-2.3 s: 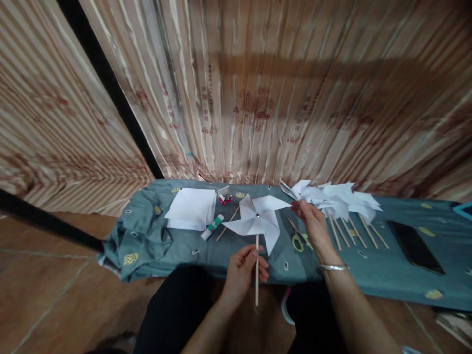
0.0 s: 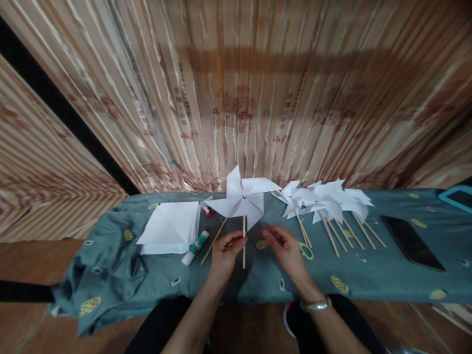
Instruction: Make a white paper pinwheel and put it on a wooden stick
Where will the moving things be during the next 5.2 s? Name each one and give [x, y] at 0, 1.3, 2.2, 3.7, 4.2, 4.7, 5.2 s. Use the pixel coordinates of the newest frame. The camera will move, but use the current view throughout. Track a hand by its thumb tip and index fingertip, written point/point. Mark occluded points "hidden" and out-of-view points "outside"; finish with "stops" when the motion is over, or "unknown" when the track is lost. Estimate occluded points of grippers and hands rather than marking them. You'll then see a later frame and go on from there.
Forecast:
white paper pinwheel: [244, 197] [254, 202] [254, 216] [249, 242] [254, 245] [268, 274] [285, 284]
wooden stick: [244, 230] [253, 233] [242, 233] [231, 231] [237, 236] [241, 242] [256, 253]
left hand: [248, 239]/[244, 233] [257, 246]/[254, 237] [248, 241]/[244, 237] [239, 245]/[240, 236] [244, 247]/[246, 241] [243, 251]/[243, 247] [254, 268]/[254, 268]
right hand: [262, 232]/[260, 234] [260, 233]/[260, 222] [266, 230]/[267, 224] [265, 237]/[257, 241] [256, 247]/[257, 243] [277, 278]/[269, 262] [292, 287]/[286, 265]

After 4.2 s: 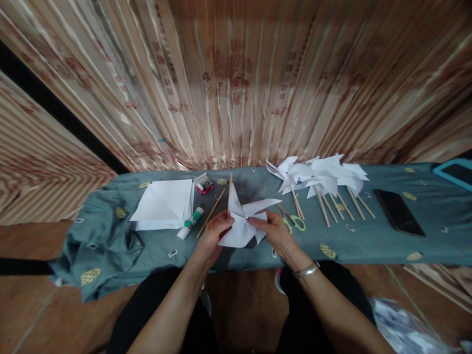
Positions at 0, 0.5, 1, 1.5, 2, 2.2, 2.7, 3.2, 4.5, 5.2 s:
white paper pinwheel: [246, 218] [259, 242] [274, 250] outside outside outside [286, 339] [249, 256] [240, 248] [241, 244]
wooden stick: [229, 210] [233, 216] [248, 225] [247, 298] [254, 325] [254, 324] [253, 324] [244, 306] [246, 300] [246, 296]
left hand: [236, 219]/[239, 214] [235, 224]/[236, 220] [245, 238]/[246, 239] [238, 319]/[244, 338] [248, 348]/outside [252, 353]/outside [250, 345]/outside [252, 300]/[252, 286] [249, 287]/[256, 285] [247, 282]/[256, 284]
right hand: [249, 219]/[249, 217] [267, 246]/[260, 232] [281, 253]/[276, 233] outside/[290, 328] outside/[291, 335] outside/[292, 332] [290, 324]/[282, 306] [255, 250]/[250, 248] [246, 245]/[244, 244] [245, 243]/[245, 243]

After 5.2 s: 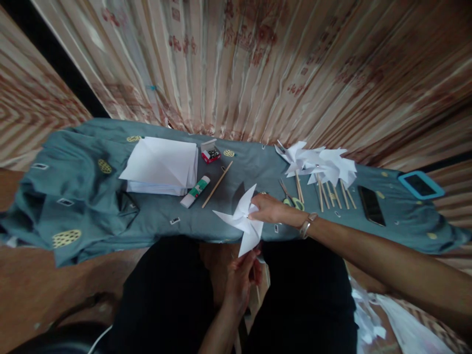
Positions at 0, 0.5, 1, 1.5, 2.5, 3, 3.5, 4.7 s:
white paper pinwheel: [246, 217] [251, 227] [274, 250] [276, 251] hidden [297, 272] [295, 266] hidden
wooden stick: [254, 264] [246, 260] [250, 262] [251, 266] [245, 256] [252, 265] [256, 266] [245, 267]
left hand: [259, 251]/[261, 254] [252, 254]/[255, 269] [248, 266]/[251, 286] [248, 269]/[252, 292] [246, 261]/[251, 260] [253, 273]/[248, 293] [251, 275]/[249, 293] [252, 262]/[248, 252]
right hand: [251, 217]/[249, 217] [258, 220]/[253, 222] [285, 244]/[277, 242] [284, 241]/[275, 237] unknown

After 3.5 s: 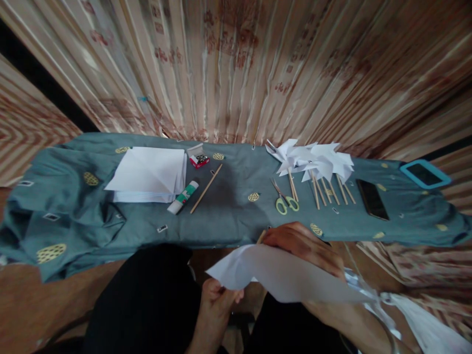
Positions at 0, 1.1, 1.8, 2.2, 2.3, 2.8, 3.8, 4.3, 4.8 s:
white paper pinwheel: [271, 271] hidden [237, 225] stops
wooden stick: [246, 271] [235, 273] [237, 274] [237, 274] [237, 276] [237, 271] stops
left hand: [240, 281]/[239, 301] [241, 267]/[239, 258] [241, 269]/[248, 264] [240, 268]/[249, 265] [241, 267]/[249, 264] [240, 264]/[251, 266] [240, 261]/[250, 266] [239, 261]/[250, 267] [242, 264]/[251, 266]

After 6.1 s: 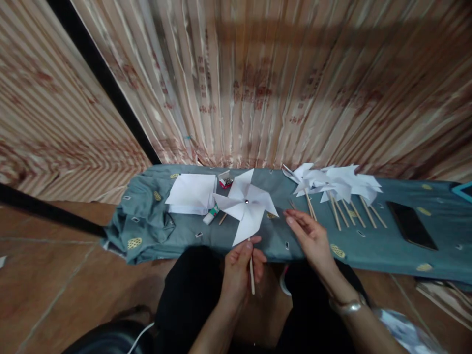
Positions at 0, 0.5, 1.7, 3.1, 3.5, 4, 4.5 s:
white paper pinwheel: [246, 201] [252, 168] [260, 171] [274, 186] stops
wooden stick: [250, 248] [255, 208] [261, 206] [266, 217] [268, 218] [266, 216] [265, 215]
left hand: [254, 240]/[260, 238] [259, 203]/[262, 202] [265, 208]/[265, 207] [268, 226]/[264, 223] [270, 226]/[266, 224] [267, 225]/[263, 222] [267, 225]/[263, 222]
right hand: [287, 218]/[287, 213] [265, 221]/[260, 227] [258, 224]/[257, 228] [309, 200]/[307, 194] [303, 202]/[300, 197] [297, 205]/[295, 201] [288, 208]/[285, 208]

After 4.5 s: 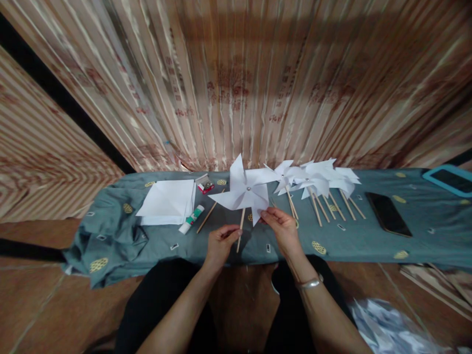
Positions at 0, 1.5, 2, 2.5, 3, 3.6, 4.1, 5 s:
right hand: [261, 212]/[261, 212] [275, 200]/[274, 189] [267, 209]/[263, 207] [256, 214]/[254, 222] [245, 220]/[243, 227] [269, 202]/[267, 195] [261, 211]/[261, 216] [262, 214]/[260, 223]

